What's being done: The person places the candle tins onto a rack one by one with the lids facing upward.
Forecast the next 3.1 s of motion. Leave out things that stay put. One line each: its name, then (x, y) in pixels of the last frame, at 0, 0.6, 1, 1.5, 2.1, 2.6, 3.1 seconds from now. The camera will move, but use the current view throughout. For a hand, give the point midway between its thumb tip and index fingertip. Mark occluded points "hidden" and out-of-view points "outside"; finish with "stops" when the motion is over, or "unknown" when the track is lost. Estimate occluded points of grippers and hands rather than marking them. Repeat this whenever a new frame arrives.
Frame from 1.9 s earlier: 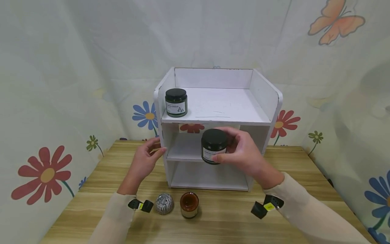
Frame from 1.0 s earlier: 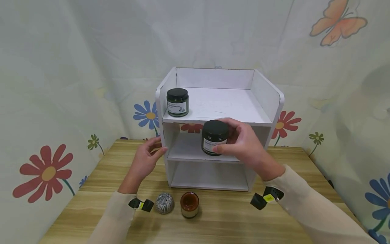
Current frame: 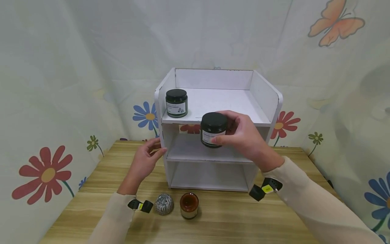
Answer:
dark green candle jar with white label: (214, 129) (214, 123) (214, 118) (212, 113) (209, 109) (207, 105) (205, 103)
right hand: (207, 128) (207, 120) (207, 115) (205, 111) (202, 107) (200, 103) (199, 102)

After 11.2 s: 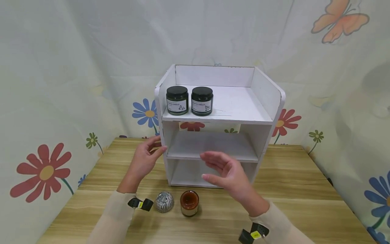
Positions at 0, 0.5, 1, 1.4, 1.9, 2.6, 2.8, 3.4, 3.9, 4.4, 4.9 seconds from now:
right hand: (200, 164) (199, 171) (196, 179) (195, 184) (195, 188) (192, 194) (191, 196) (189, 198) (187, 198) (186, 198) (184, 199)

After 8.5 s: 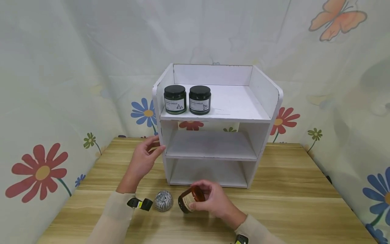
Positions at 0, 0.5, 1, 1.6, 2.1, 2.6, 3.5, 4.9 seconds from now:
amber candle jar with black lid: (191, 199) (192, 197) (192, 197) (192, 198) (193, 198) (194, 197) (196, 192) (196, 190)

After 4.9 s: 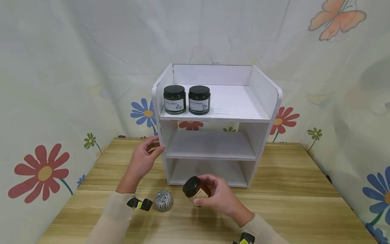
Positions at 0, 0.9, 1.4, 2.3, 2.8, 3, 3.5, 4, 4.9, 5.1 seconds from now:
amber candle jar with black lid: (196, 190) (196, 190) (196, 189) (200, 187) (201, 187) (201, 185) (202, 182) (202, 179) (203, 171) (204, 170)
right hand: (191, 189) (191, 188) (191, 187) (195, 184) (195, 184) (195, 183) (197, 180) (196, 176) (198, 169) (199, 168)

